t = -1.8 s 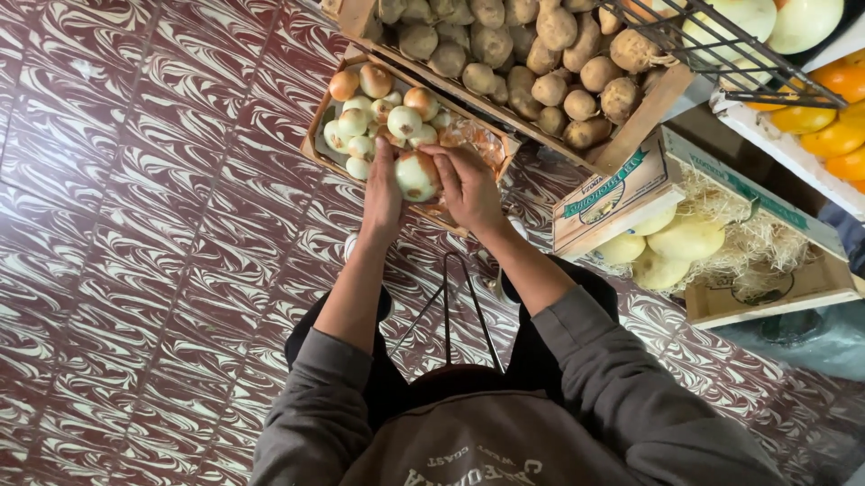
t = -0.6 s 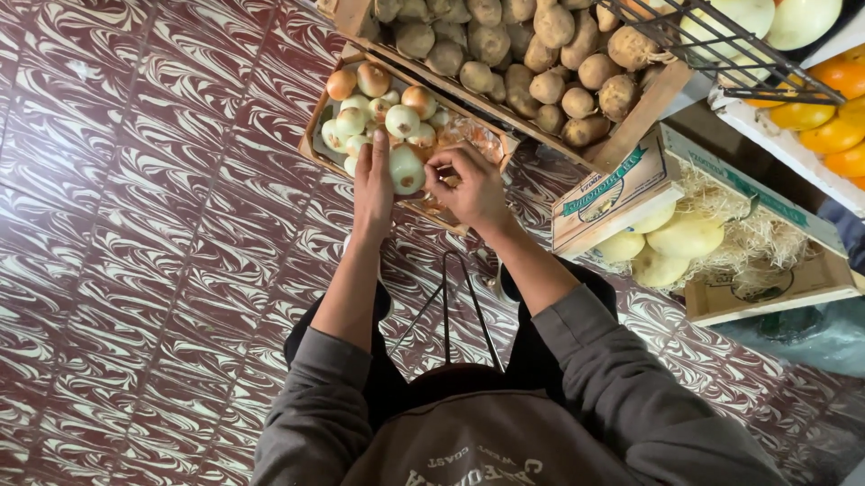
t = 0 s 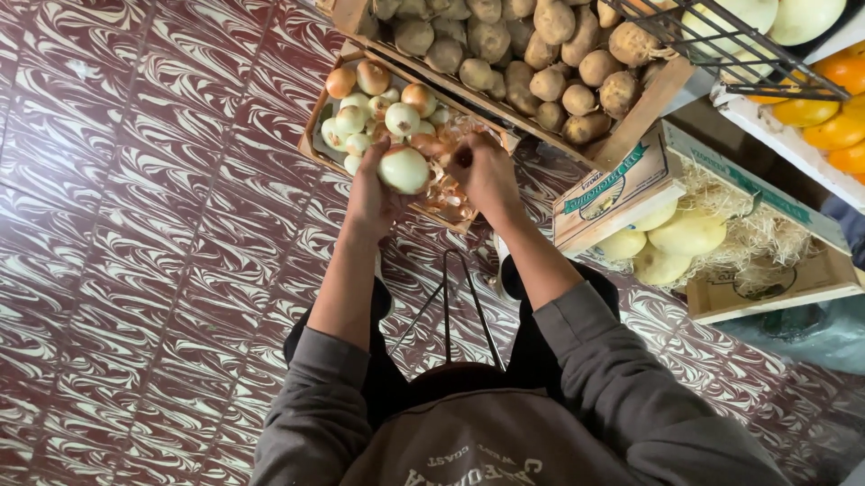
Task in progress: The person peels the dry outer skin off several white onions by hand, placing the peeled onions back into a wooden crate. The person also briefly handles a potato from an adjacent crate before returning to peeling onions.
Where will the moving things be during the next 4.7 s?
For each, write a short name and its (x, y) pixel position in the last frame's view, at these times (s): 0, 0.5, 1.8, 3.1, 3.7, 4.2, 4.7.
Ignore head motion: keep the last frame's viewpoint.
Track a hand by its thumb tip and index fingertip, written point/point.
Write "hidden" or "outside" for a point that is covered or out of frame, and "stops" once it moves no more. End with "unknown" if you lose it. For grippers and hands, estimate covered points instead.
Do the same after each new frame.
left hand: (385, 135)/(407, 151) (392, 132)/(402, 138) (396, 142)/(408, 143) (385, 137)/(397, 133) stops
right hand: (449, 163)/(455, 160) (419, 162)/(415, 143) (421, 169)/(422, 154) (423, 175)/(424, 171) (411, 170)/(408, 162) (436, 156)/(433, 145) (419, 175)/(418, 155)

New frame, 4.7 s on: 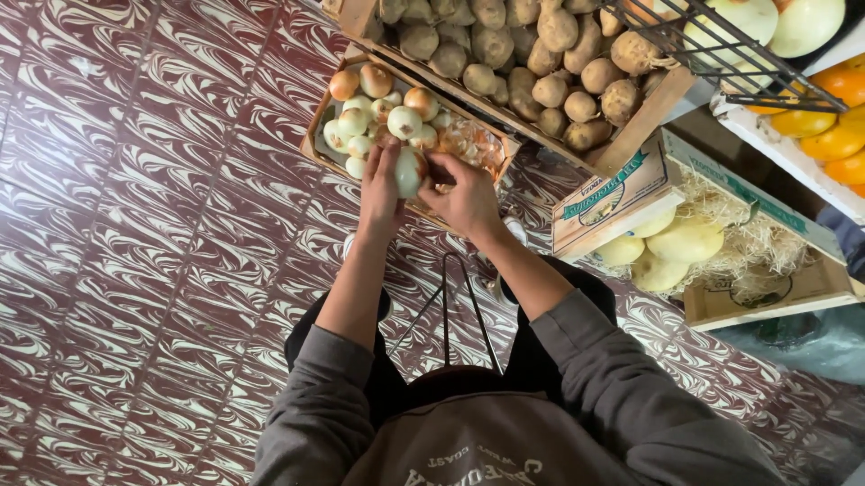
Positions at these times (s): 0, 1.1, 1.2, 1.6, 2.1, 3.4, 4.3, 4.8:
large white onion with brown skin patches: (407, 171) (408, 165) (408, 166) (408, 167) (407, 168) (422, 158) stops
left hand: (397, 134)/(402, 135) (396, 154)/(408, 132) (399, 154)/(409, 133) (403, 156)/(413, 136) (401, 154)/(413, 135) (426, 174)/(418, 132) (441, 184)/(425, 133) (437, 182)/(431, 137)
right hand: (421, 177)/(420, 157) (426, 163)/(428, 147) (421, 172)/(428, 144) (423, 175)/(428, 156) (423, 169)/(415, 144) (435, 170)/(439, 141) stops

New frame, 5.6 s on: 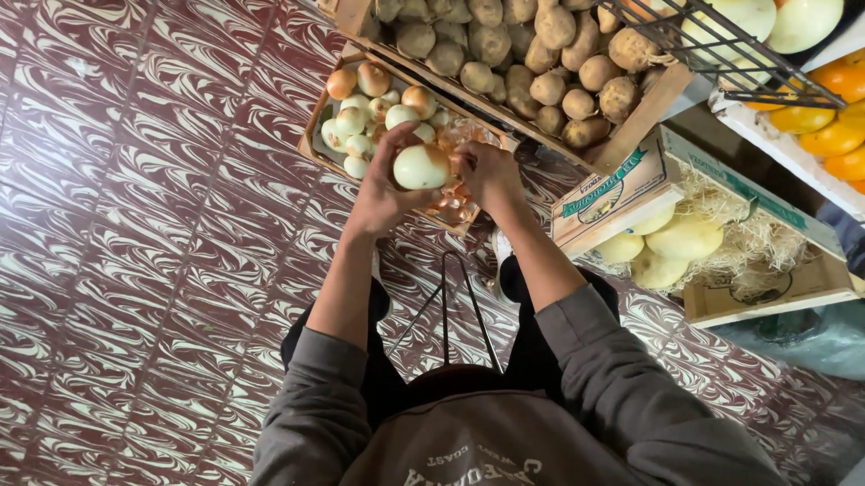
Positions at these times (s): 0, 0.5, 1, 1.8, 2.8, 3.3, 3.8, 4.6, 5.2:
large white onion with brown skin patches: (420, 167) (419, 163) (412, 170) (411, 168) (426, 175) (422, 173) (421, 201) (409, 192) (409, 191)
left hand: (442, 194)/(417, 129) (415, 169)/(420, 133) (403, 164)/(414, 139) (400, 158)/(409, 139) (409, 148)/(439, 159) (396, 143)/(424, 171) (412, 148)/(431, 189) (410, 153)/(414, 190) (409, 155)/(415, 188)
right hand: (458, 160)/(455, 155) (436, 162)/(433, 135) (434, 167)/(431, 147) (430, 169)/(429, 147) (452, 139)/(433, 139) (427, 165)/(428, 148) (419, 182)/(412, 169) (417, 196)/(419, 173) (427, 180)/(427, 179)

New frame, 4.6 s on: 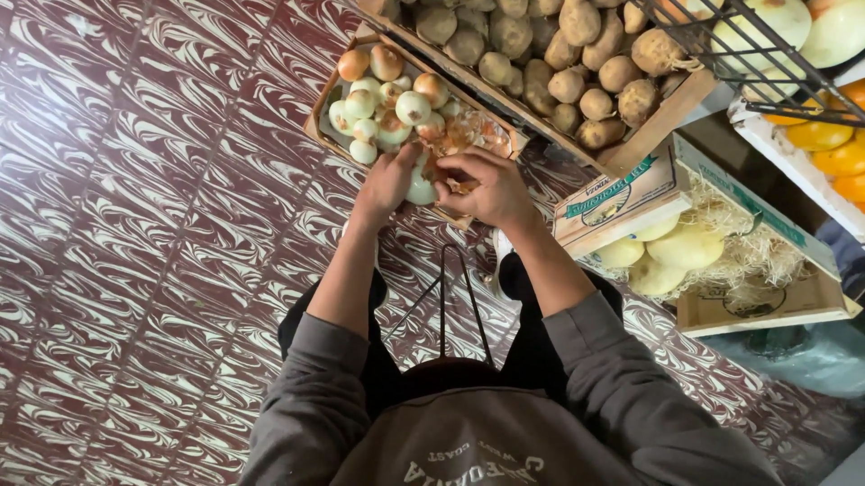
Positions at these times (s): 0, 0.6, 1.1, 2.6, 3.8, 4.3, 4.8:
large white onion with brown skin patches: (420, 181) (420, 180) (420, 178) (417, 165) (433, 158) (442, 156) (462, 148)
left hand: (423, 141)/(425, 179) (423, 142)/(426, 177) (424, 140)/(427, 173) (411, 129)/(419, 145) (407, 128)/(434, 131) (423, 132)/(412, 121) (450, 140)/(458, 124)
right hand: (429, 185)/(433, 162) (440, 170)/(439, 169) (437, 172)/(442, 174) (440, 166)/(442, 149) (427, 161)/(429, 124) (416, 175)/(443, 129) (448, 164)/(471, 109)

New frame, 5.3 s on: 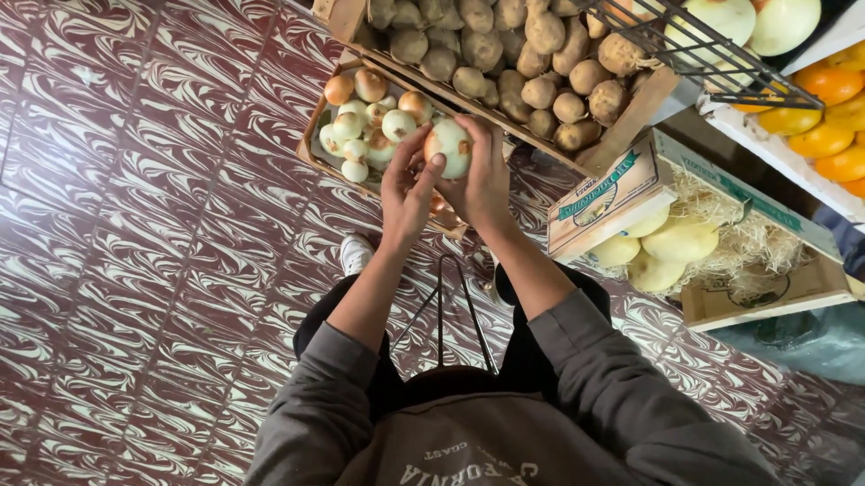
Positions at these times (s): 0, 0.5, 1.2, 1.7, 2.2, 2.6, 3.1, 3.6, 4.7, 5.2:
large white onion with brown skin patches: (447, 149) (453, 158) (468, 146) (457, 160) (465, 151) (489, 133) (465, 174) (376, 131) (323, 114) (323, 114)
pile of dry onion skins: (441, 192) (441, 192) (441, 192) (441, 192) (441, 192) (441, 192) (441, 192) (441, 192) (439, 158) (439, 150)
left hand: (443, 156)/(429, 123) (421, 146)/(421, 146) (461, 167)/(446, 136) (419, 151)/(420, 135) (448, 152)/(443, 136) (420, 184)/(424, 150) (435, 215)/(429, 216) (418, 229)/(409, 232) (437, 234)/(430, 237) (420, 239)/(419, 242)
right hand: (429, 160)/(460, 119) (419, 183)/(455, 123) (445, 171)/(468, 114) (436, 191)/(452, 127) (447, 174)/(463, 122) (471, 156)/(492, 105) (464, 141)/(459, 151) (368, 140)/(364, 115) (439, 208)/(437, 186) (391, 205)/(388, 186)

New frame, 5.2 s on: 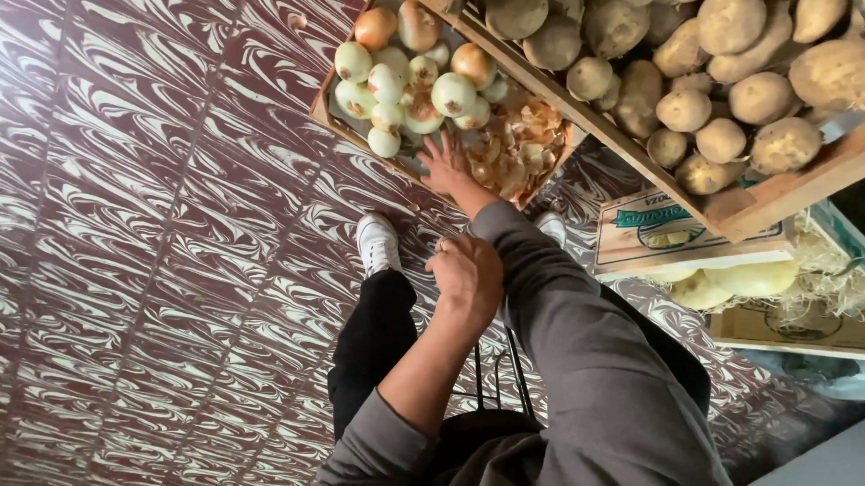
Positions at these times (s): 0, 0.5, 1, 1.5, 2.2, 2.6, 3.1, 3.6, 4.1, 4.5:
medium peeled white onion: (453, 94) (453, 94) (453, 94) (453, 94) (478, 126) (408, 47) stops
small peeled white onion: (472, 113) (472, 113) (470, 119) (465, 138) (415, 153) stops
large pale yellowish onion: hidden hidden hidden hidden hidden hidden hidden outside outside (690, 295)
left hand: (475, 261)/(471, 261) (494, 274)/(482, 258) (509, 259)/(497, 261) (506, 260)/(497, 257) (508, 250)/(502, 248) (506, 244)/(496, 234) (478, 250)/(470, 248) (544, 238)/(500, 219) (566, 232)/(545, 211) (683, 371)/(696, 234)
right hand: (422, 179)/(420, 154) (492, 111)/(497, 86) (457, 134)/(487, 104) (444, 149)/(483, 122) (455, 137)/(487, 112) (413, 43)/(434, 29) (453, 147)/(443, 124) outside outside (817, 288)/(693, 243)

